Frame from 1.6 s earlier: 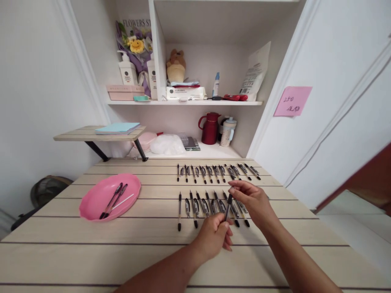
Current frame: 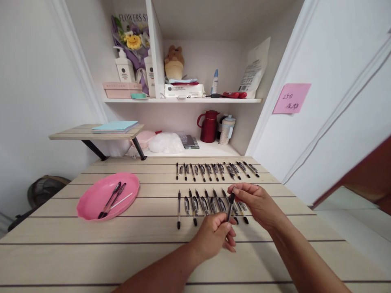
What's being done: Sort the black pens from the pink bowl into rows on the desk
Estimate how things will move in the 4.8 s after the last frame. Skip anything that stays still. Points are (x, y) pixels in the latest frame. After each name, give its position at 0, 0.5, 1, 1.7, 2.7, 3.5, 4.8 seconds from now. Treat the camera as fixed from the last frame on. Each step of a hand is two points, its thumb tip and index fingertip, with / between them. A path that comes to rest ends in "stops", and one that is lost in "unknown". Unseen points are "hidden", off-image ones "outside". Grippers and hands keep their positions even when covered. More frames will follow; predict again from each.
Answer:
black pen with clear barrel: (230, 209) (229, 208) (230, 209) (227, 209) (227, 206) (229, 206) (114, 192)
clear and black pen cap: hidden hidden (263, 191) (263, 191) (261, 182) (232, 191) (119, 181)
left hand: (233, 225)/(236, 227) (231, 224)/(234, 225) (231, 224)/(234, 226) (230, 223)/(232, 225) (228, 224)/(231, 225) (230, 224)/(232, 225) (109, 202)/(110, 204)
right hand: (233, 191)/(229, 190) (238, 187)/(229, 186) (233, 190)/(231, 192) (231, 192)/(229, 190) (256, 182)/(256, 183) (231, 190)/(228, 186) (260, 212)/(264, 214)

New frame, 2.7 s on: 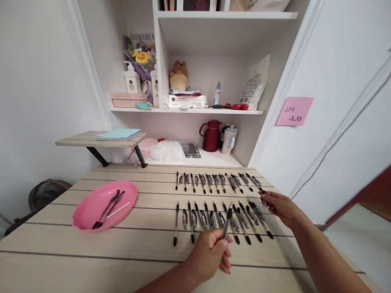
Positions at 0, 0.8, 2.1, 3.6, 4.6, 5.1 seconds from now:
black pen with clear barrel: (227, 224) (229, 225) (112, 201) (113, 207) stops
black pen with clear barrel: (262, 222) (262, 222) (262, 222) (211, 236) (223, 246) (223, 245)
clear and black pen cap: (265, 198) (233, 208) (118, 190) hidden hidden hidden
left hand: (228, 244)/(232, 246) (230, 244)/(233, 246) (106, 212)/(107, 213) (214, 234)/(218, 243) (226, 255)/(230, 263) (226, 256)/(229, 263)
right hand: (260, 198)/(260, 199) (231, 206)/(229, 201) (265, 231)/(269, 235) (264, 218)/(263, 215) (235, 212)/(233, 209) (230, 216)/(227, 212)

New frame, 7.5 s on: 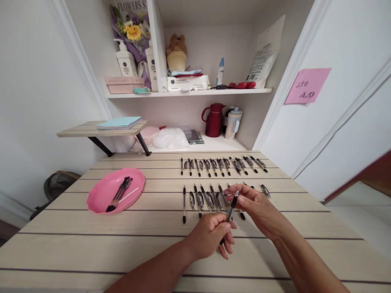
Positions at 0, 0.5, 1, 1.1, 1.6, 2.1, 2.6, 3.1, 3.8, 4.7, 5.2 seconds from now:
black pen with clear barrel: (229, 216) (229, 218) (229, 218) (230, 217) (227, 215) (226, 214) (226, 213) (223, 213) (125, 184) (124, 192) (124, 192)
black pen with clear barrel: (255, 200) (255, 200) (255, 200) (255, 200) (255, 200) (255, 200) (255, 200) (255, 200) (255, 200) (255, 200) (215, 210)
clear and black pen cap: (265, 190) (265, 190) (265, 190) (265, 190) (265, 186) (240, 179) (230, 192) (227, 193) (130, 176) hidden hidden
left hand: (230, 227)/(235, 231) (230, 227)/(234, 232) (231, 227)/(234, 231) (230, 226)/(233, 230) (229, 224)/(232, 228) (229, 223)/(232, 228) (228, 221)/(232, 226) (224, 219)/(229, 224) (125, 191)/(123, 196) (202, 215)/(204, 221) (220, 205)/(221, 212)
right hand: (236, 196)/(232, 193) (236, 198)/(234, 198) (234, 197)/(236, 200) (240, 192)/(235, 192) (262, 186)/(264, 186) (243, 176)/(241, 172) (232, 190)/(227, 183) (229, 191)/(225, 185) (266, 201)/(268, 205) (263, 209)/(262, 209) (228, 216)/(229, 217)

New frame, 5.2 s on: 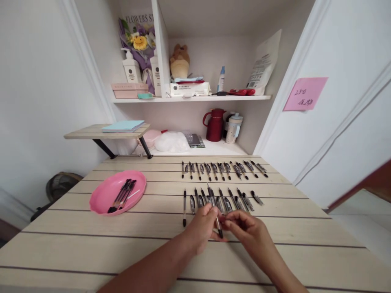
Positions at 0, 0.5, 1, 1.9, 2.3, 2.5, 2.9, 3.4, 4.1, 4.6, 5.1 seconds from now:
black pen with clear barrel: (216, 214) (223, 218) (223, 218) (223, 217) (223, 218) (223, 218) (223, 217) (222, 216) (222, 216) (220, 214) (219, 211)
clear and black pen cap: (257, 198) (257, 198) (257, 198) (257, 198) (257, 198) (257, 198) (257, 198) (252, 193) (243, 184) (227, 197) (226, 198)
left hand: (220, 208)/(222, 215) (224, 227)/(225, 233) (224, 227)/(225, 233) (223, 228)/(225, 234) (223, 229)/(225, 234) (223, 229)/(225, 235) (223, 229)/(224, 235) (222, 227)/(224, 233) (220, 224)/(225, 233) (220, 222)/(224, 231) (217, 218)/(220, 226)
right hand: (228, 220)/(230, 221) (232, 190)/(230, 189) (229, 197)/(227, 195) (227, 201)/(228, 201) (228, 201)/(229, 200) (228, 202)/(230, 203) (230, 201)/(228, 200) (245, 187)/(242, 188) (243, 186)/(245, 186) (227, 199)/(225, 193) (226, 201)/(225, 194)

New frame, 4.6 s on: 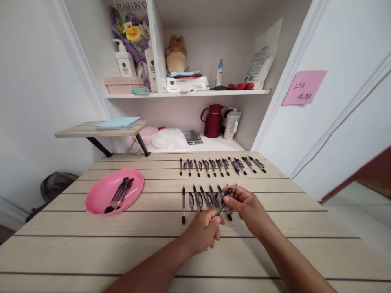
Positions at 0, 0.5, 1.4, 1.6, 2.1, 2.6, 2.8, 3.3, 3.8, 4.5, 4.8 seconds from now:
black pen with clear barrel: (219, 211) (218, 208) (122, 186) (121, 192) stops
black pen with clear barrel: (246, 204) (246, 204) (246, 204) (246, 204) (246, 204) (219, 221) (222, 220) (230, 222) (233, 221) stops
clear and black pen cap: (227, 195) (225, 195) (127, 181) hidden hidden hidden hidden hidden hidden hidden hidden
left hand: (220, 219)/(224, 227) (217, 215)/(220, 223) (123, 185)/(121, 183) (160, 190)/(163, 189) (223, 225)/(226, 226) (225, 211)/(227, 219) (228, 217)/(229, 225) (232, 230)/(237, 235) (235, 231)/(239, 238) stops
right hand: (226, 196)/(224, 190) (225, 198)/(224, 191) (264, 206)/(264, 206) (257, 206)/(259, 210) (252, 207)/(255, 215) (250, 207)/(252, 208) (254, 203)/(255, 199) (251, 196)/(247, 192) (245, 196)/(243, 195) (245, 200)/(238, 198) (243, 203)/(240, 204)

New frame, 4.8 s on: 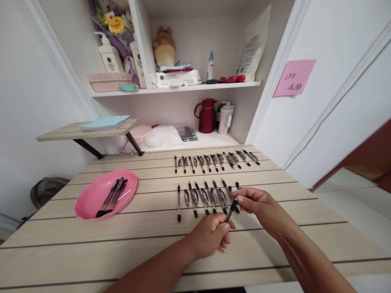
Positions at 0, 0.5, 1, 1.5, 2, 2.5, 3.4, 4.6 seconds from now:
black pen with clear barrel: (228, 217) (228, 217) (229, 216) (227, 216) (226, 215) (225, 215) (225, 215) (219, 199)
clear and black pen cap: hidden hidden hidden hidden hidden hidden (240, 178) (224, 183)
left hand: (230, 226)/(235, 232) (230, 227)/(234, 233) (230, 226)/(234, 232) (229, 225)/(233, 231) (229, 224)/(233, 230) (227, 224)/(231, 229) (228, 224)/(232, 230) (219, 210)/(222, 212)
right hand: (236, 198)/(233, 199) (235, 200)/(236, 200) (236, 199)/(233, 196) (233, 198)/(234, 198) (233, 195)/(231, 196) (244, 184)/(240, 185) (240, 179)/(240, 171) (245, 191)/(242, 190)

